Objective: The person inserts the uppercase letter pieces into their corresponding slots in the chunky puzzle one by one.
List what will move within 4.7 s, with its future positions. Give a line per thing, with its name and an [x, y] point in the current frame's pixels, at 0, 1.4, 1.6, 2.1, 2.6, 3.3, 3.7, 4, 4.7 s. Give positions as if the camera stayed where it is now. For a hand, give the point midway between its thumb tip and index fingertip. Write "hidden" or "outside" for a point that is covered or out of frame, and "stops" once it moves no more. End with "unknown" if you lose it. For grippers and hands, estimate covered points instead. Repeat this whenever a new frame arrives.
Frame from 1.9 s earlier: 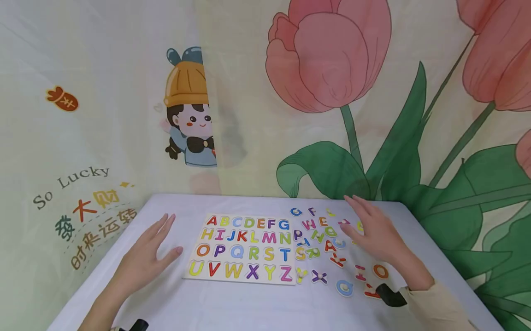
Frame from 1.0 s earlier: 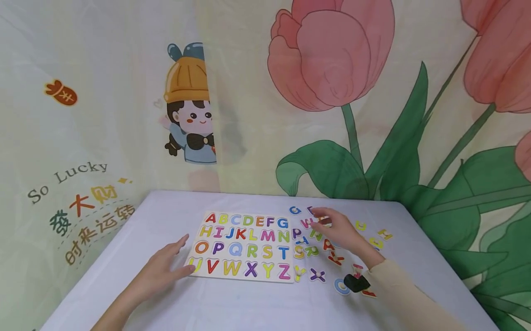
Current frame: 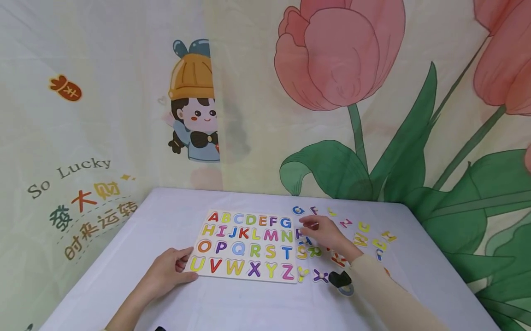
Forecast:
purple letter P piece: [300, 234] [299, 234] [299, 233] [296, 232] [277, 234] [237, 242] [228, 242] [223, 243] [219, 246]
right hand: [299, 227] [297, 232] [297, 232] [295, 231] [275, 234] [235, 242] [226, 242] [221, 242] [217, 244]

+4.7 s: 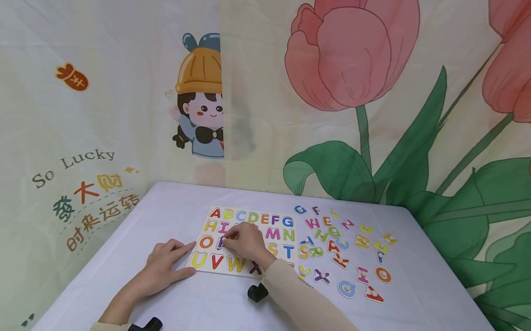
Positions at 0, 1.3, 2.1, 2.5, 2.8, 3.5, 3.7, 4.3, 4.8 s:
right hand: [220, 241] [238, 233] [315, 210] [315, 218] [314, 222] [313, 222] [312, 221] [305, 222] [307, 220]

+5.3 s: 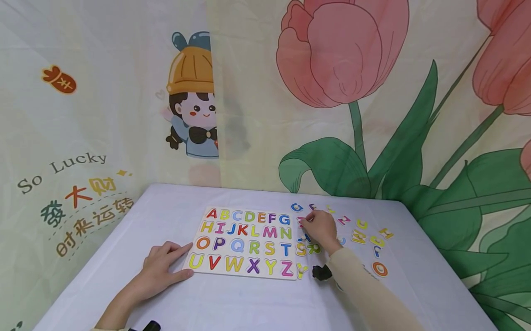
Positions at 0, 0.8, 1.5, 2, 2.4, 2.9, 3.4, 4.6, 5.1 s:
pink letter M piece: [302, 221] [291, 220] [276, 227] [269, 231] stops
right hand: [302, 222] [289, 219] [271, 226] [266, 230] [265, 231] [265, 232] [282, 220] [323, 217] [322, 218]

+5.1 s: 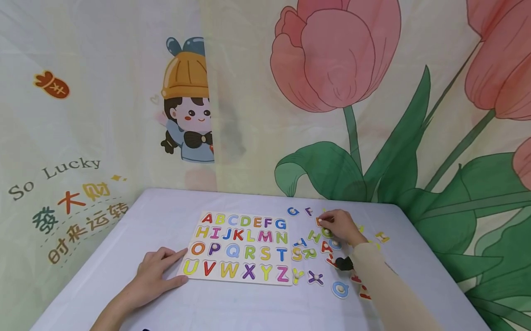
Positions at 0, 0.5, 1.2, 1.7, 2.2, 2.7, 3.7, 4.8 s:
orange-red letter E piece: [319, 222] [317, 221] [282, 217] [260, 222] stops
right hand: [318, 222] [317, 220] [278, 218] [257, 222] [254, 222] [253, 222] [263, 216] [291, 212]

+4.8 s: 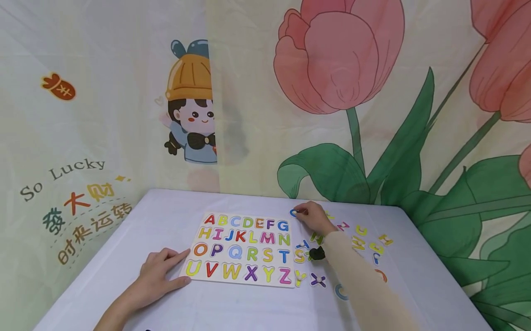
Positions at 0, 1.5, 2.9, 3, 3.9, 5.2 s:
blue letter G piece: [295, 212] [283, 225] stops
right hand: [293, 213] [280, 224] [286, 222] [289, 220] [302, 245] [300, 246]

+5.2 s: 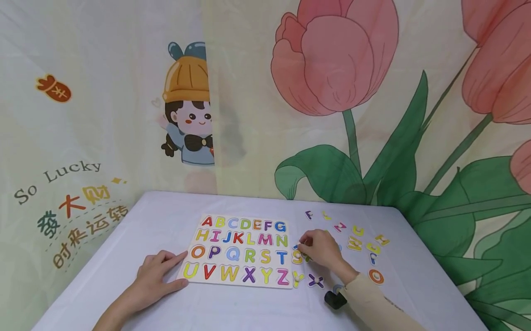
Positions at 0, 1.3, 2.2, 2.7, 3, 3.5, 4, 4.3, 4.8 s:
blue letter T piece: [297, 247] [282, 254] stops
right hand: [297, 247] [282, 256] [278, 258] [287, 251] [297, 251] [297, 256] [295, 258] [294, 258] [291, 255]

